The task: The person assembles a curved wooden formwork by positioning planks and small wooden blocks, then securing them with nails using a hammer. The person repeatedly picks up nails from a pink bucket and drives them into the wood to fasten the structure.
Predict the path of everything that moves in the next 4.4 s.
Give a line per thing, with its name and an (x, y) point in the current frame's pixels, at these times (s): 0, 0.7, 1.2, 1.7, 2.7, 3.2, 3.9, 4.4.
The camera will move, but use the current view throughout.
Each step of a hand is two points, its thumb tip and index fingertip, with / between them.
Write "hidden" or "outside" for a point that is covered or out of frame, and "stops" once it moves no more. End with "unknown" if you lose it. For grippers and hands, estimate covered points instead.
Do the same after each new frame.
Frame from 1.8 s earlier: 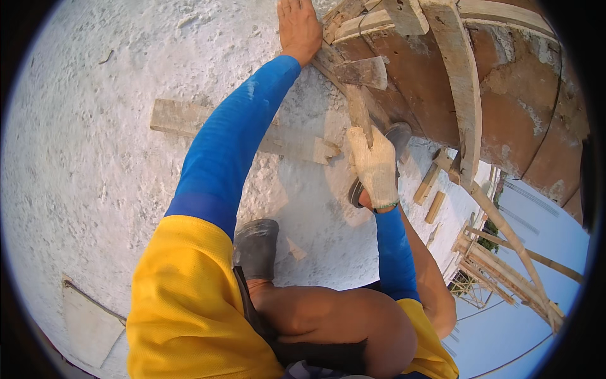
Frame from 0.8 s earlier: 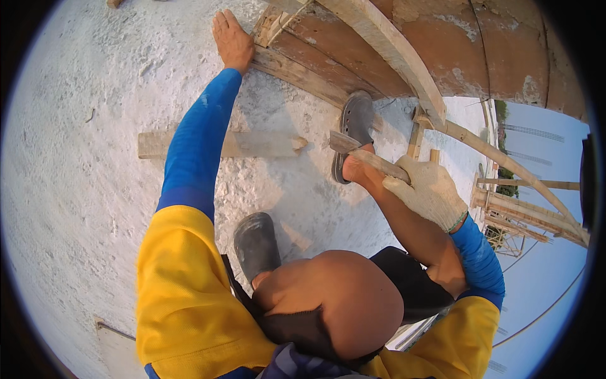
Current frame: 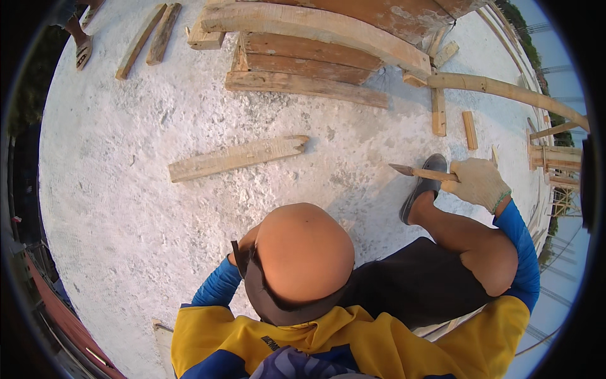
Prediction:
hatchet-style hammer with wooden handle: (426, 173) (394, 156) (386, 160) (381, 154) (383, 134) (382, 131) (418, 127) (445, 120)
left hand: (301, 218)/(315, 213) (375, 282)/(383, 175) (373, 247)/(363, 173) (324, 214)/(319, 173) (312, 181)/(290, 165) (371, 169)/(343, 143) (444, 177)/(442, 147) (459, 186)/(460, 168)
right hand: (446, 185)/(460, 179) (416, 167)/(427, 160) (410, 173)/(424, 168) (400, 170)/(402, 165) (385, 127)/(386, 122) (391, 131)/(387, 125) (429, 141)/(426, 134) (452, 138)/(448, 135)

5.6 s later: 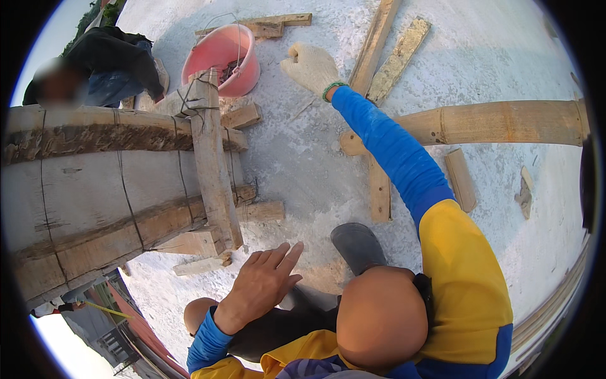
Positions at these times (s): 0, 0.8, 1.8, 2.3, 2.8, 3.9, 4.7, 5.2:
long steel nail: hidden hidden hidden hidden hidden hidden (243, 31) (303, 75)
left hand: (298, 277)/(299, 243) (276, 285)/(267, 263) (273, 286)/(265, 261) (271, 297)/(260, 274) (269, 303)/(257, 282) (266, 308)/(254, 287) (277, 295)/(271, 269) (282, 299)/(275, 272)
right hand: (288, 62)/(295, 55) (273, 32)/(273, 27) (245, 67)/(249, 67) (237, 65)/(238, 63) (233, 66)/(236, 63) (231, 57)/(233, 55) (254, 43)/(239, 46) (308, 93)/(289, 89)

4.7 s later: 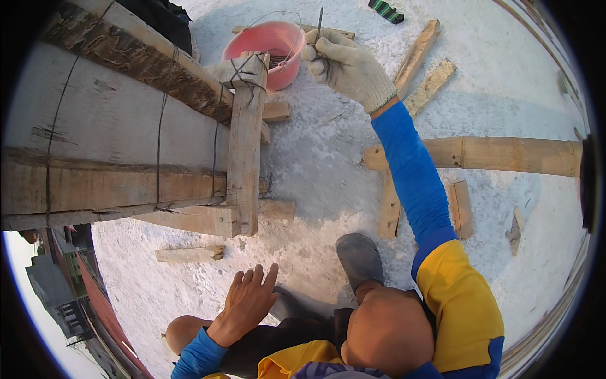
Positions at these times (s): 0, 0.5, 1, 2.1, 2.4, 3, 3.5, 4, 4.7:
long steel nail: (319, 26) (363, 80) (357, 142) (363, 205) (384, 217) (399, 203) (392, 194) (394, 189) (396, 186)
left hand: (274, 296)/(273, 267) (279, 301)/(278, 271) (302, 297)/(316, 275) (363, 200)/(363, 193) (377, 200)/(377, 198) (378, 215)/(376, 194) (385, 215)/(374, 187) (396, 214)/(381, 187) (392, 219)/(382, 186)
right hand: (326, 40)/(311, 38) (363, 97)/(346, 88) (376, 152)/(370, 147) (369, 226)/(369, 199) (396, 228)/(398, 207) (409, 194)/(407, 193) (402, 178)/(400, 175) (412, 181)/(416, 176) (421, 223)/(422, 224)

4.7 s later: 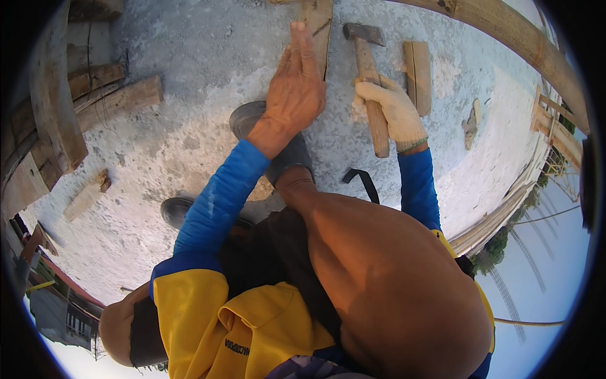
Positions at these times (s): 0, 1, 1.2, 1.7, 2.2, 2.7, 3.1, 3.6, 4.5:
hatchet-style hammer with wooden handle: (367, 68) (354, 55) (347, 53) (349, 64) (354, 107) (328, 97) (198, 101) (188, 146) (106, 185)
long steel nail: (321, 28) (320, 31) (318, 32) (325, 28) (284, 45) (245, 66) (126, 139) (113, 105) (119, 88)
left hand: (316, 78)/(296, 27) (316, 74)/(299, 28) (316, 72)/(298, 24) (317, 70)/(300, 22) (319, 50)/(323, 5) (240, 94)/(222, 50) (133, 135)/(133, 123) (113, 101)/(118, 93) (121, 86)/(124, 91)
right hand: (362, 86)/(361, 87) (350, 84)/(361, 64) (349, 84)/(359, 66) (350, 91)/(361, 83) (359, 123)/(359, 122) (344, 117)/(348, 113) (267, 96)/(275, 85) (267, 120)/(271, 107) (180, 131)/(164, 100)

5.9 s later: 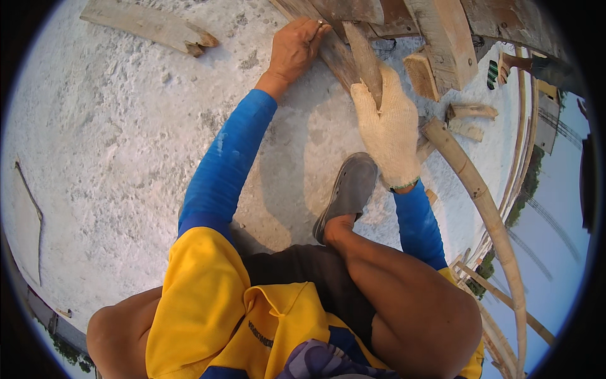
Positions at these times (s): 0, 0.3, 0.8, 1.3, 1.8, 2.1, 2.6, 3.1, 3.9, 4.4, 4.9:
hatchet-style hammer with wooden handle: (363, 52) (358, 44) (373, 44) (360, 50) (352, 51) (347, 55) (375, 124) (380, 140) (382, 142) (378, 134) (371, 116)
long steel nail: (319, 26) (326, 26) (327, 26) (327, 25) (323, 26) (320, 27) (316, 28) (305, 18) (321, 30) (329, 33) (339, 36)
left hand: (327, 28)/(316, 34) (332, 29)/(321, 33) (332, 31)/(321, 32) (331, 31)/(322, 30) (325, 35)/(320, 33) (321, 38)/(320, 33) (327, 30)/(323, 29) (319, 16)/(315, 20) (338, 35)/(326, 38) (341, 34)/(324, 40) (345, 38)/(331, 41)
right hand: (357, 88)/(373, 65) (355, 83)/(369, 58) (362, 84)/(379, 59) (355, 82)/(368, 62) (353, 84)/(365, 72) (350, 89)/(363, 76) (369, 146)/(377, 134) (373, 162)/(380, 154) (374, 163)/(381, 155) (370, 158)/(377, 149) (366, 144)/(375, 131)

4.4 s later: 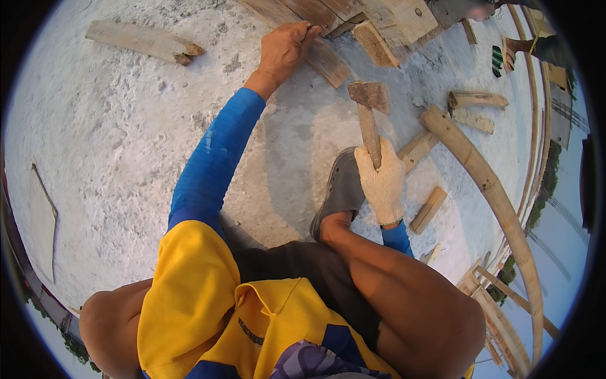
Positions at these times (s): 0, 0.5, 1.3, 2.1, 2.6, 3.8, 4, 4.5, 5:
hatchet-style hammer with wooden handle: (367, 125) (354, 105) (347, 89) (307, 19) (315, 24) (315, 24) (313, 21) (332, 70) (335, 140)
long steel nail: (308, 30) (318, 31) outside (285, 14) (288, 13) (297, 16) (294, 13) (293, 18) hidden
left hand: (319, 29)/(305, 37) (324, 33)/(312, 38) (294, 5)/(286, 15) (296, 12)/(288, 18) (298, 12)/(288, 20) (299, 19)/(293, 21) (299, 18)/(291, 19) outside outside
right hand: (360, 150)/(368, 142) (350, 134)/(361, 122) (340, 114)/(354, 103) (302, 53)/(320, 40) (309, 55)/(328, 49) (314, 54)/(333, 46) (313, 51)/(332, 49) (334, 105)/(347, 92) (335, 171)/(349, 152)

